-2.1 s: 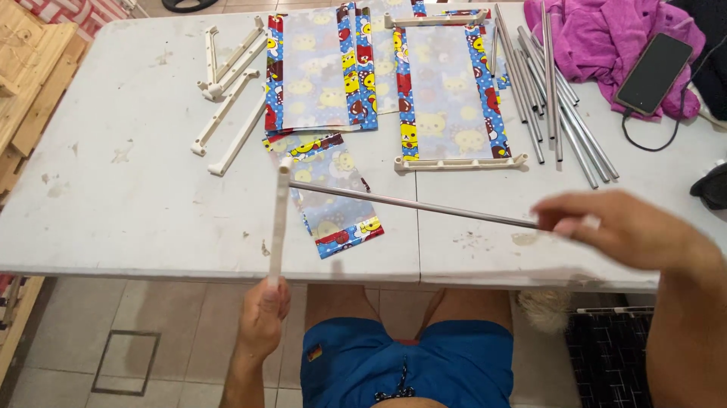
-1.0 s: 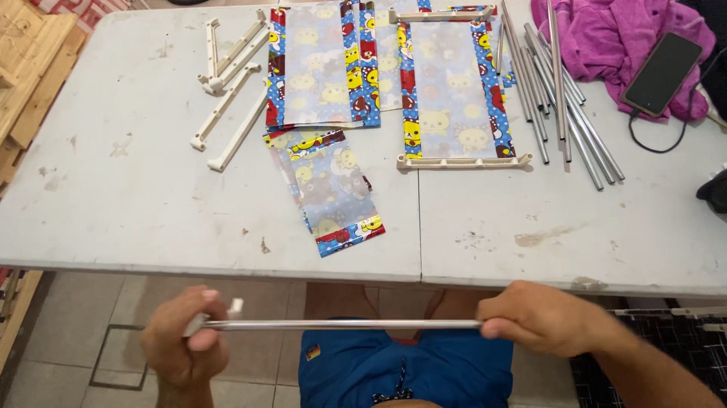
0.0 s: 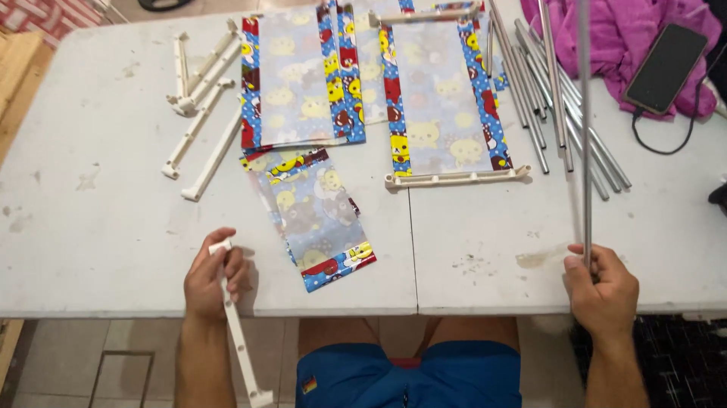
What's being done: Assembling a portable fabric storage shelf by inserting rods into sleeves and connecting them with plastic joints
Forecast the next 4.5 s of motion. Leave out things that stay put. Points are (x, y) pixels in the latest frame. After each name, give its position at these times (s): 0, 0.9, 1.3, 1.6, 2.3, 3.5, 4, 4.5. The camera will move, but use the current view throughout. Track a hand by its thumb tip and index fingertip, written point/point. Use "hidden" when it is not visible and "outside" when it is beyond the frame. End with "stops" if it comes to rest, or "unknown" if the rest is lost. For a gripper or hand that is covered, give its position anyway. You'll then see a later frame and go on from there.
silver metal rod: (586, 130) (585, 154) (581, 155) (578, 155) (578, 154) (617, 76) (658, 84) (709, 95)
white plastic connector bar: (239, 334) (234, 292) (233, 293) (233, 296) (233, 301) (232, 324) (222, 324) (228, 320)
left hand: (222, 253)/(231, 238) (226, 244)/(239, 227) stops
right hand: (572, 258)/(571, 249) (568, 261)/(575, 259) (567, 261)/(575, 259) (567, 261)/(575, 258) (567, 259)/(574, 257) (586, 171)/(577, 190) (481, 152)/(481, 156) (634, 213)/(610, 224)

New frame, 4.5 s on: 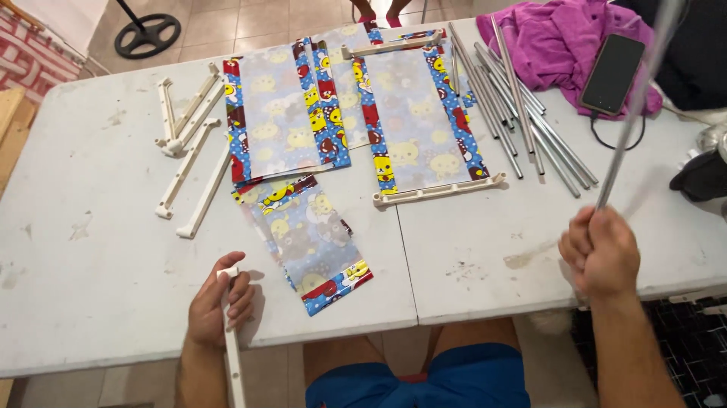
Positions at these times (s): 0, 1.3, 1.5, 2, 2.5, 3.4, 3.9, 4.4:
silver metal rod: (638, 102) (653, 114) (653, 115) (407, 164) (554, 106) (569, 170) (445, 192) (561, 213)
white plastic connector bar: (233, 354) (238, 356) (237, 356) (207, 324) (152, 266) (145, 378) (65, 323) (154, 284)
left hand: (225, 276)/(241, 259) (218, 283)/(229, 263) (217, 282)/(228, 263) (284, 282)/(300, 257) (309, 312)/(328, 301) (335, 382)/(358, 353) (322, 354)/(332, 319) (342, 361)/(363, 329)
right hand: (597, 208)/(578, 220) (597, 237)/(584, 247) (597, 237)/(584, 248) (500, 250)/(501, 246) (527, 231)/(515, 248) (598, 290)/(590, 289) (532, 304)/(530, 309) (555, 276)/(548, 283)

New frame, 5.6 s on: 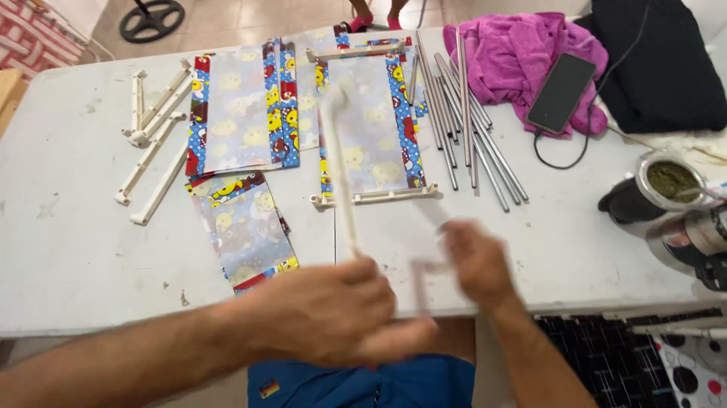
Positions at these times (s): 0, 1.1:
white plastic connector bar: (344, 193) (100, 143)
left hand: (399, 321)/(422, 322) (123, 189)/(132, 189)
right hand: (452, 239)/(445, 229) (464, 228)/(473, 225)

